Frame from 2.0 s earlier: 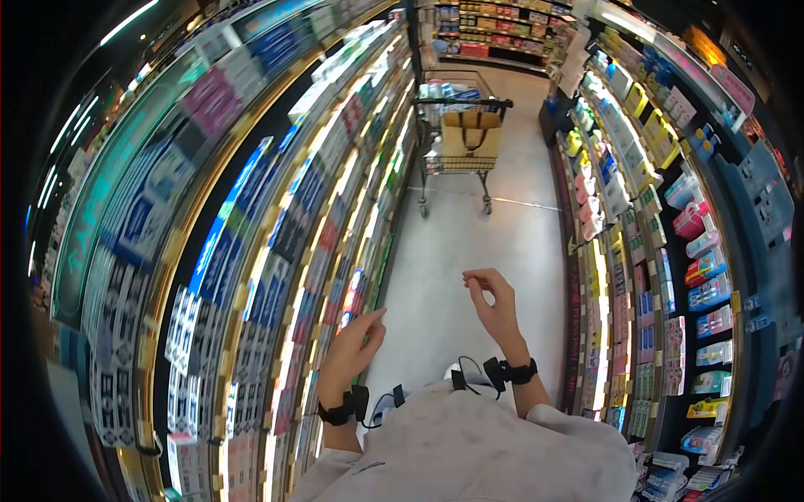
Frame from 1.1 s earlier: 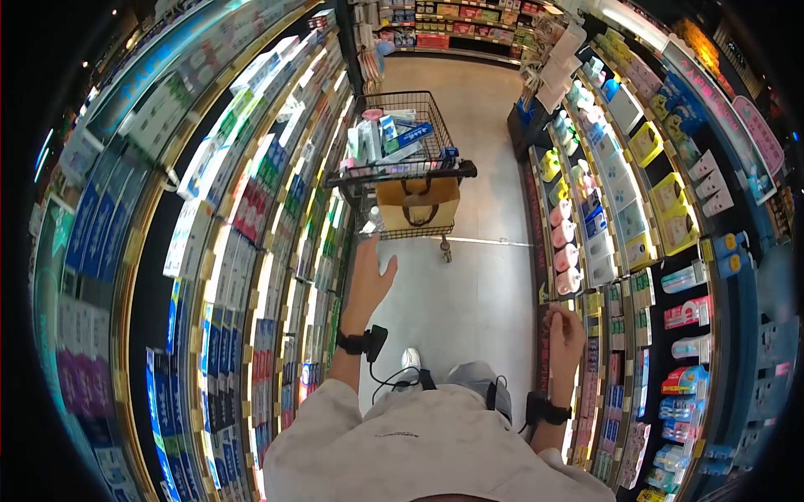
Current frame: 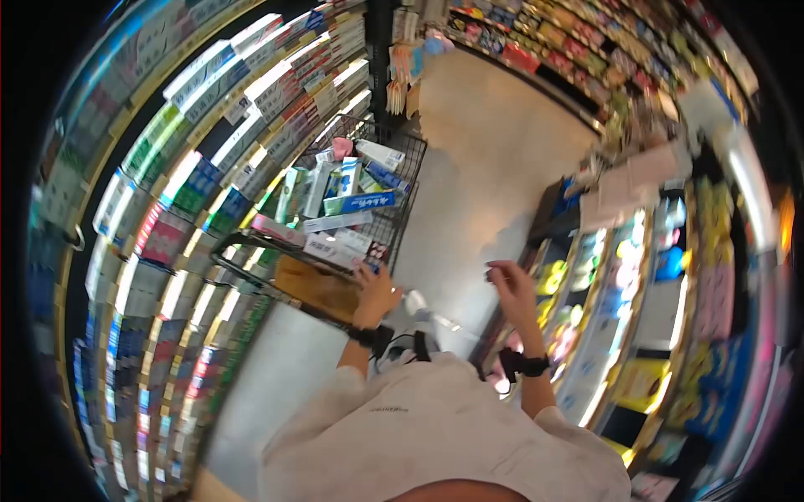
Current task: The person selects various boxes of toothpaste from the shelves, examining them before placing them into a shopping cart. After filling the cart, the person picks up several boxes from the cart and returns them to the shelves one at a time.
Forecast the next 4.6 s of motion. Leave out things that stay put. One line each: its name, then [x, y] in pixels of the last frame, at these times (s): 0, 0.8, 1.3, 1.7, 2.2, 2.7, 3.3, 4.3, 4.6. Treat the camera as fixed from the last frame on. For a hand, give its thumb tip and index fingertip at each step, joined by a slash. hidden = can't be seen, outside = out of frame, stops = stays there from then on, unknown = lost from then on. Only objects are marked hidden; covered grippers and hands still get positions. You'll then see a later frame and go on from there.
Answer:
black wire shopping cart: [337, 220] [334, 230] [327, 239] [335, 219] stops
blue toothpaste box with yellow-green end: hidden [370, 255] [370, 255] [339, 305] [294, 385] [278, 445] [152, 398] [78, 322] [84, 318]
left hand: [401, 289]/[381, 264] [357, 266]/[344, 273] [391, 306]/[378, 318] [384, 384]/[372, 388] [379, 489]/[365, 487] [268, 482]/[256, 482] [138, 421]/[128, 418] [77, 364]/[69, 356] [81, 350]/[73, 340]
right hand: [495, 272]/[490, 267] [400, 185]/[389, 193] [389, 188]/[387, 191] [364, 174]/[354, 170] [291, 377]/[291, 383] [232, 441]/[249, 450] [143, 395]/[137, 384] [83, 312]/[78, 300] [86, 309]/[82, 297]

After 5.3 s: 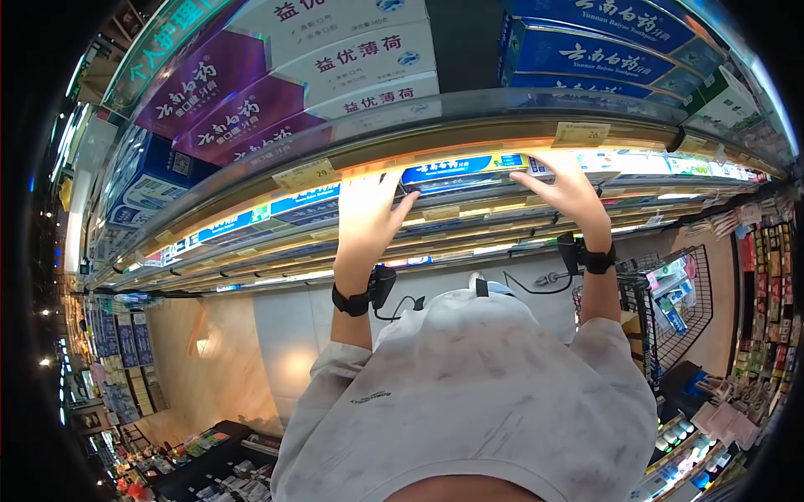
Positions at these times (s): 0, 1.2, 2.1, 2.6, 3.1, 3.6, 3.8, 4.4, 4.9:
left hand: [413, 195]/[400, 167] [411, 196]/[408, 160] [396, 218]/[398, 203] [390, 225]/[389, 209] [395, 201]/[381, 176] [395, 199]/[379, 176] [395, 200]/[382, 177] [409, 193]/[384, 175] [497, 242]/[481, 223]
right hand: [515, 177]/[518, 151] [537, 153]/[532, 142] [582, 268]/[576, 254] [614, 300]/[607, 287] [662, 318]/[652, 310] [649, 317]/[638, 310] [640, 318]/[629, 313] [651, 326]/[647, 318] [734, 294]/[728, 289]

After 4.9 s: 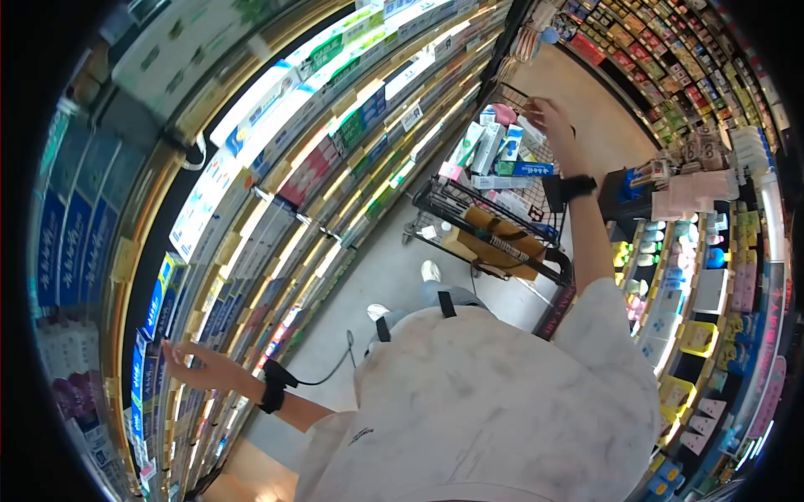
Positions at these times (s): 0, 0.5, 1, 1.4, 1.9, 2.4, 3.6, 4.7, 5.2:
blue toothpaste box with yellow-green end: [525, 168] [525, 168] [525, 168] [525, 168] [511, 150] [454, 176] [203, 369] [134, 307] [135, 318]
left hand: [175, 345]/[166, 341] [240, 355]/[222, 341] [255, 379]/[237, 368] [264, 389]/[248, 381] [259, 378]/[242, 366] [256, 407]/[245, 399] [211, 392]/[187, 393] [160, 355]/[138, 348] [159, 358]/[135, 352]
right hand: [539, 98]/[528, 100] [489, 144]/[499, 143] [482, 139]/[493, 134] [483, 143]/[493, 134] [514, 139]/[524, 129] [498, 161]/[489, 167] [239, 343]/[208, 312] [168, 268]/[160, 244] [163, 277]/[159, 257]

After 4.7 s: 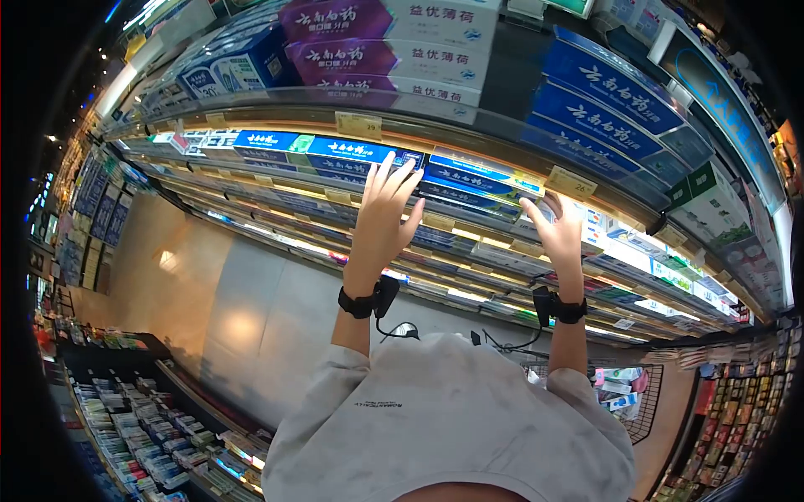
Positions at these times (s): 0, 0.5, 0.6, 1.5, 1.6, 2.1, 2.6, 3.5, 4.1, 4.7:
white and navy toothpaste box: [616, 388] [616, 388] [616, 388] [616, 388] [616, 388] [616, 388] [616, 388] [616, 388] [624, 388] [671, 399]
left hand: [417, 200]/[421, 168] [415, 199]/[414, 163] [414, 199]/[414, 163] [405, 202]/[413, 174] [406, 203]/[416, 176] [408, 206]/[419, 183] [408, 225]/[423, 218] [537, 318]/[542, 312] [555, 340]/[560, 335] [485, 388]/[493, 381]
right hand: [523, 204]/[535, 186] [515, 201]/[525, 188] [513, 202]/[525, 188] [520, 208]/[531, 189] [520, 208]/[532, 190] [519, 211]/[534, 188] [541, 262]/[560, 242] [630, 386]/[629, 389] [610, 378]/[605, 378] [652, 394]/[644, 383]

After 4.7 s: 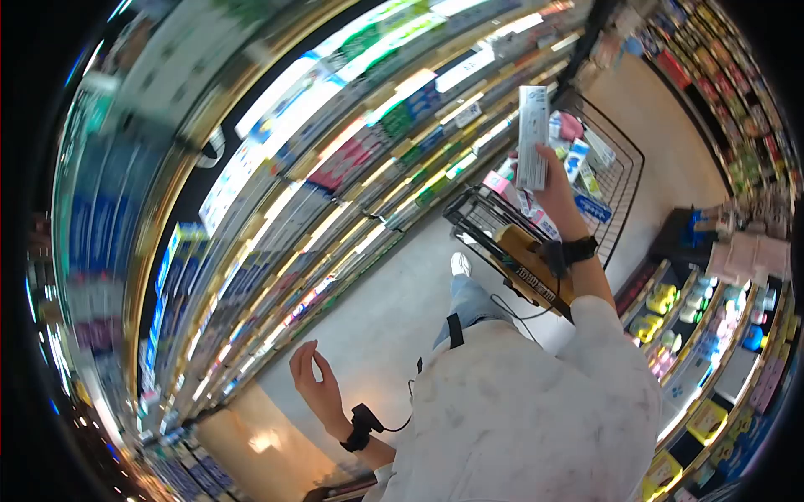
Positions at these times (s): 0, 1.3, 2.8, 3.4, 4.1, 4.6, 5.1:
white and navy toothpaste box: [533, 138] [330, 490] [241, 459] [180, 436] [149, 404] [148, 399] [148, 395]
left hand: [315, 354]/[314, 343] [343, 494]/[324, 496] [256, 463]/[241, 460] [187, 441]/[176, 437] [156, 408]/[148, 402] [154, 403]/[149, 396] [155, 398]/[147, 393]
right hand: [540, 145]/[521, 145] [348, 468]/[316, 454] [244, 455]/[231, 446] [195, 417]/[188, 411] [195, 409]/[193, 404] stops

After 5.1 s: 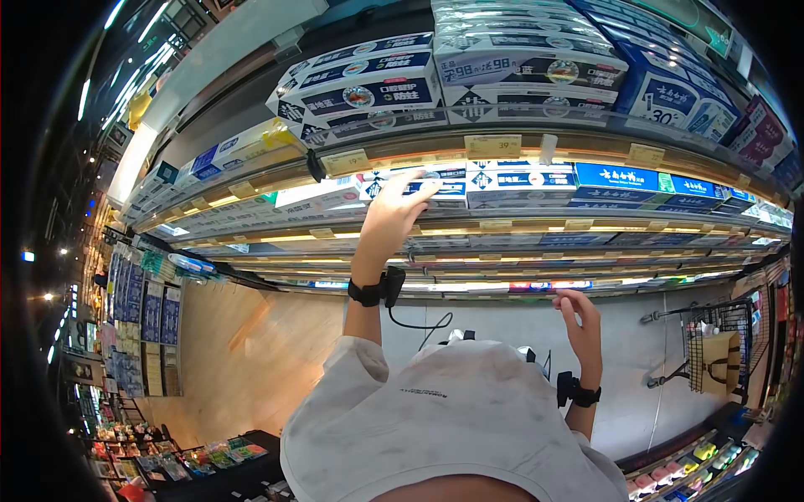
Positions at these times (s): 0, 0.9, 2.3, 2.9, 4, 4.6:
left hand: [426, 207]/[437, 183] [427, 201]/[439, 176] [351, 197]/[348, 179] [354, 199]/[348, 180] [422, 208]/[422, 177] [416, 203]/[418, 178]
right hand: [563, 301]/[559, 293] [569, 306]/[564, 299] [552, 312]/[548, 305] [555, 314]/[549, 307] [537, 322]/[533, 316] [517, 327]/[513, 321]

